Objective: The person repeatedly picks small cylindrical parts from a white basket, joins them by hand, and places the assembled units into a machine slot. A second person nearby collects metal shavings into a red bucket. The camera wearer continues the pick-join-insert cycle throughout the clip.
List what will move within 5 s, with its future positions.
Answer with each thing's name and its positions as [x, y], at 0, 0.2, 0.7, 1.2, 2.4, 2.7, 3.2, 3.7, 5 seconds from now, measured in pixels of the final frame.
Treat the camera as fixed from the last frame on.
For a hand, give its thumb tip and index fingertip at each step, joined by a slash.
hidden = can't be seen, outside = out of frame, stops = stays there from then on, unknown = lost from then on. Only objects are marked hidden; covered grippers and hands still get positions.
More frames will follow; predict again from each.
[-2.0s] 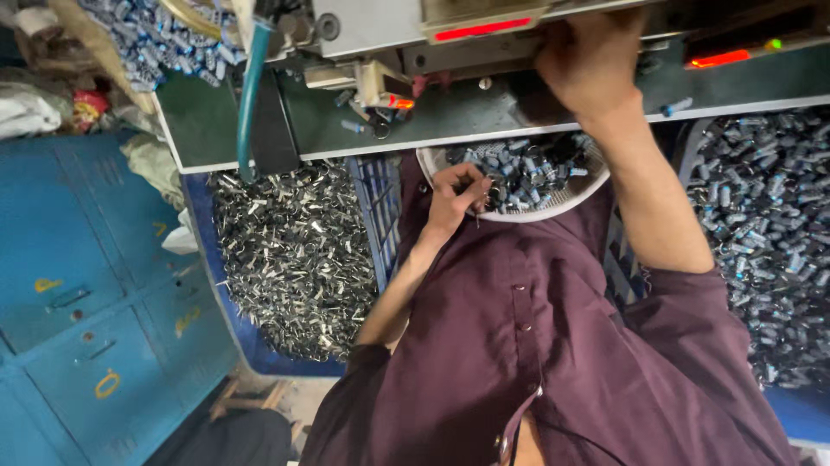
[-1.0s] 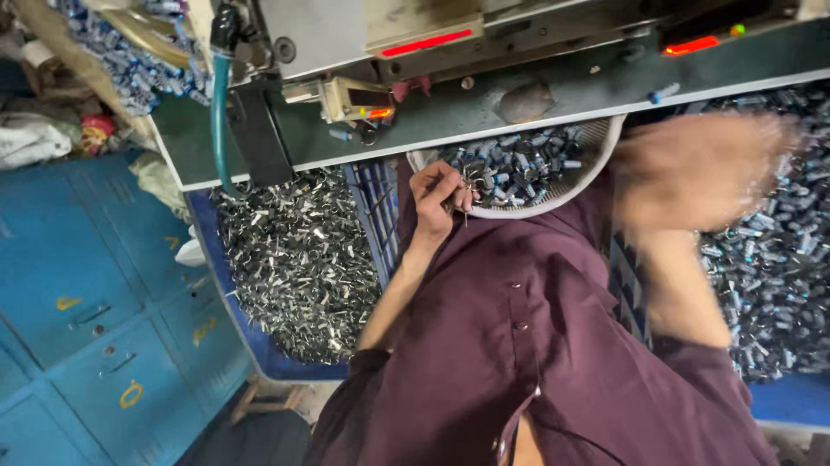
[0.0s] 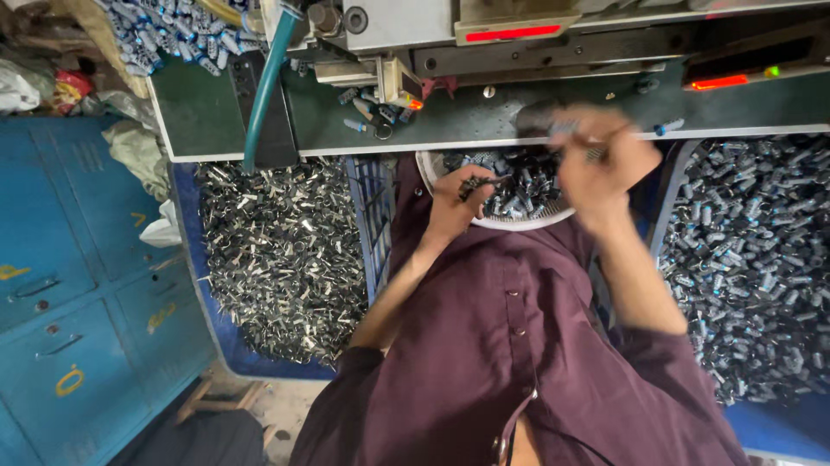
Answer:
bunch of black parts with metal tabs: [472, 188] [469, 189] [463, 181] [452, 188] [467, 193] [470, 197] [475, 202] [466, 197] [477, 188]
left hand: [493, 184]/[495, 178] [485, 187]/[486, 178] [484, 173]/[486, 170] [459, 174]/[459, 165] [491, 197]/[482, 183] [492, 198]/[489, 185] [478, 193]/[484, 201] [469, 185]/[469, 194] [506, 195]/[498, 184]
right hand: [576, 126]/[587, 135] [591, 31]/[586, 29] [591, 40]/[569, 29] unknown

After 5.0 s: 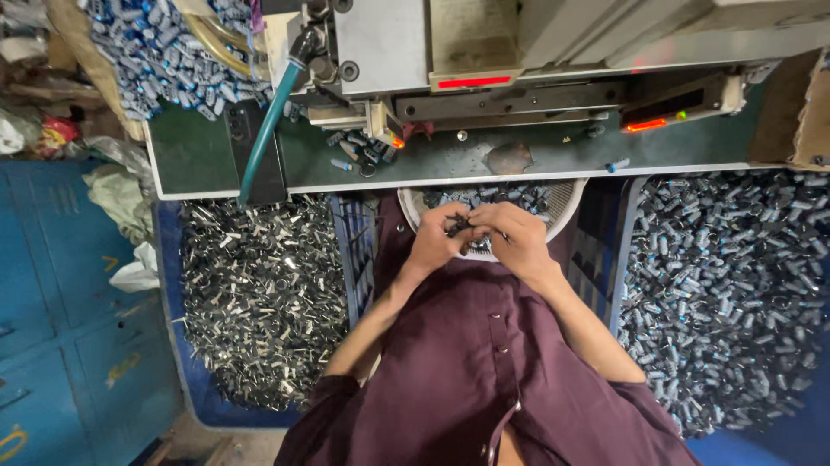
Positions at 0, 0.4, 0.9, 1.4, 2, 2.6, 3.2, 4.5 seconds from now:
bunch of black parts with metal tabs: [455, 225] [443, 219] [445, 222] [442, 220] [452, 231] [448, 231] [452, 233] [426, 230]
small blue cylindrical part: [475, 223] [546, 148] hidden hidden hidden hidden hidden hidden
left hand: [482, 232]/[475, 221] [465, 221]/[459, 215] [464, 222]/[462, 209] [452, 221]/[460, 211] [450, 231]/[450, 229] [456, 235]/[459, 214] [467, 229]/[466, 214] [444, 229]/[431, 231]
right hand: [493, 224]/[480, 216] [552, 149]/[574, 140] [544, 60]/[534, 55] [743, 140]/[774, 119] [720, 150]/[720, 134] [486, 218]/[485, 207] [478, 213]/[501, 207] [709, 111]/[719, 99]

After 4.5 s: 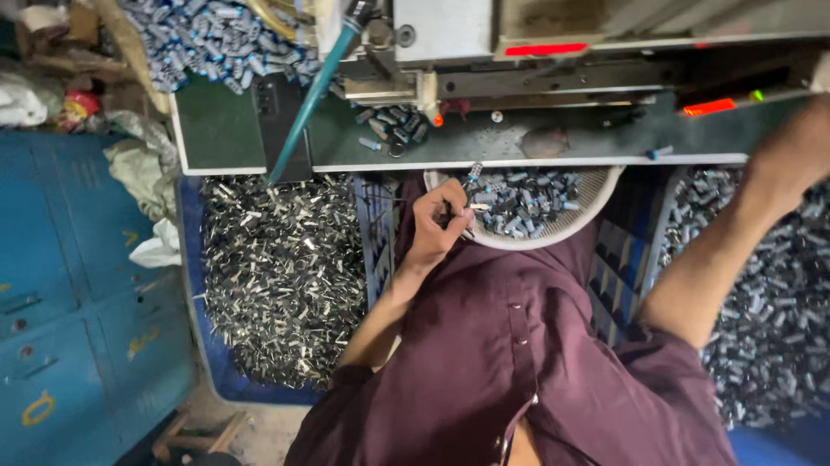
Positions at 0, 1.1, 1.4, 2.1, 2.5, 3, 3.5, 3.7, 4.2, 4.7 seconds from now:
bunch of black parts with metal tabs: [454, 214] [478, 214] [476, 214] [488, 216] [476, 215] [474, 217] [473, 209] [471, 208] [467, 220] [474, 219]
small blue cylindrical part: hidden hidden hidden hidden hidden hidden hidden hidden [493, 196] [507, 208]
left hand: [473, 213]/[460, 214] [490, 211]/[494, 198] [492, 213]/[489, 200] [502, 212]/[506, 201] [489, 210]/[492, 199] [485, 214]/[488, 203] [482, 205]/[485, 196] [483, 205]/[486, 194] [482, 212]/[465, 219] [496, 217]/[498, 200]
right hand: [774, 94]/[786, 81] [501, 205]/[502, 190] [512, 209]/[512, 194] [603, 105]/[600, 102] [578, 65]/[561, 59] outside/[823, 87] [796, 118]/[784, 114] [547, 213]/[549, 182] [493, 217]/[491, 186] [510, 213]/[510, 200]

